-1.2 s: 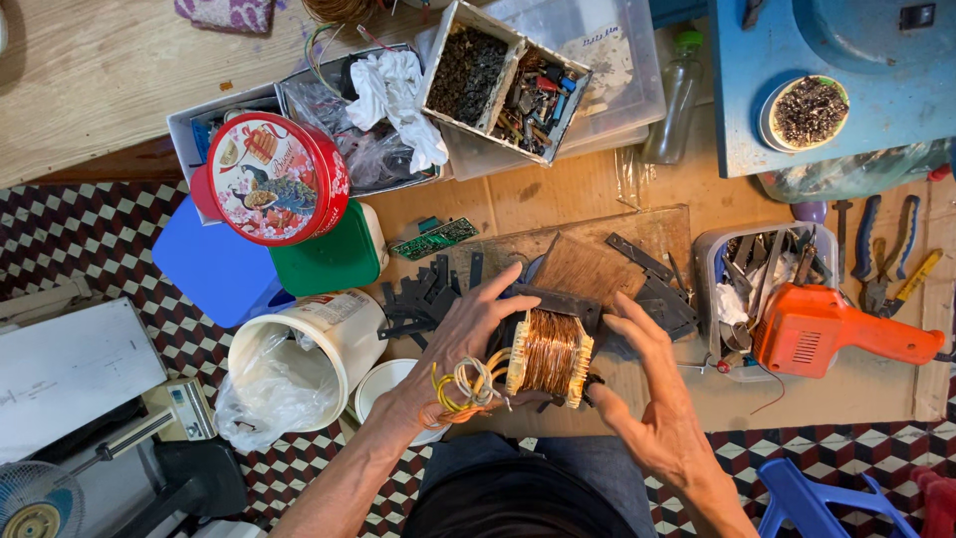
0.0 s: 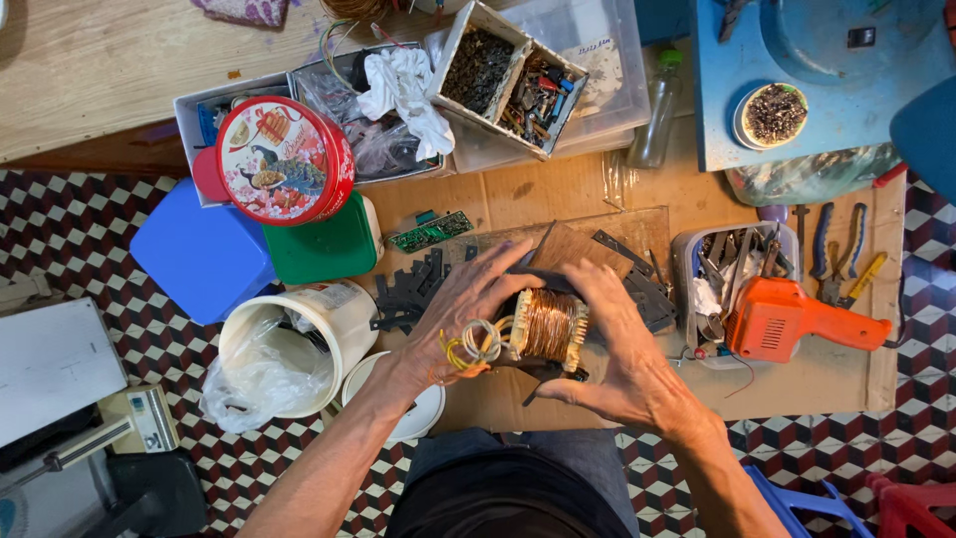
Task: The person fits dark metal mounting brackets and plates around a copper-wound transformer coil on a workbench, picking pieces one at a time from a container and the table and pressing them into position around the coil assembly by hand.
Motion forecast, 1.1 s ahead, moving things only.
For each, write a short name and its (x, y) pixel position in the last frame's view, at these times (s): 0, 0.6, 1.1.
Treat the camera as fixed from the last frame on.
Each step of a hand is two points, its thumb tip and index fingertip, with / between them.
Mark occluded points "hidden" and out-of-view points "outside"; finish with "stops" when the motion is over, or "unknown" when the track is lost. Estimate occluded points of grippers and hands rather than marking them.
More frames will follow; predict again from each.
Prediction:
left hand: (528, 357)/(539, 279) (446, 376)/(433, 349) (454, 372)/(472, 373)
right hand: (552, 384)/(582, 278) (613, 329)/(656, 314) (620, 379)/(621, 384)

